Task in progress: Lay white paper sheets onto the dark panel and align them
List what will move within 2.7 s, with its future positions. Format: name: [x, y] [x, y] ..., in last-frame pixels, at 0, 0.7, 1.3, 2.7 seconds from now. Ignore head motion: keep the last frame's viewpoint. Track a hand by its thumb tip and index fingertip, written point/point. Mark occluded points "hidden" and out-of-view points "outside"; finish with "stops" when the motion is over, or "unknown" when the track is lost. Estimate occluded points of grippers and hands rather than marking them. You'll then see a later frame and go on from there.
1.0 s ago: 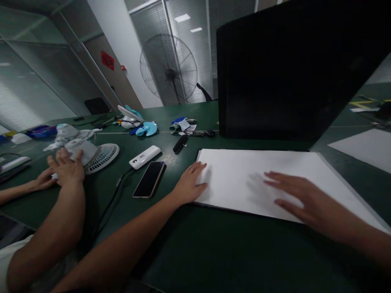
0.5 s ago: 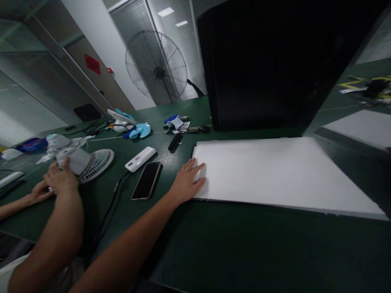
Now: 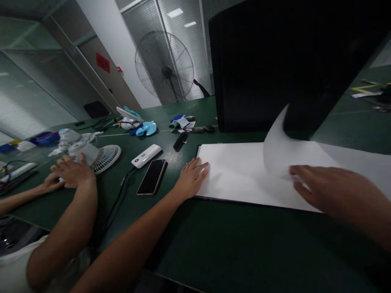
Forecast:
white paper sheet: [321, 157] [279, 176] [269, 177] [261, 171]
left hand: [207, 171]/[207, 164] [206, 174]/[201, 159] [207, 173]/[204, 164] [205, 176]/[203, 164]

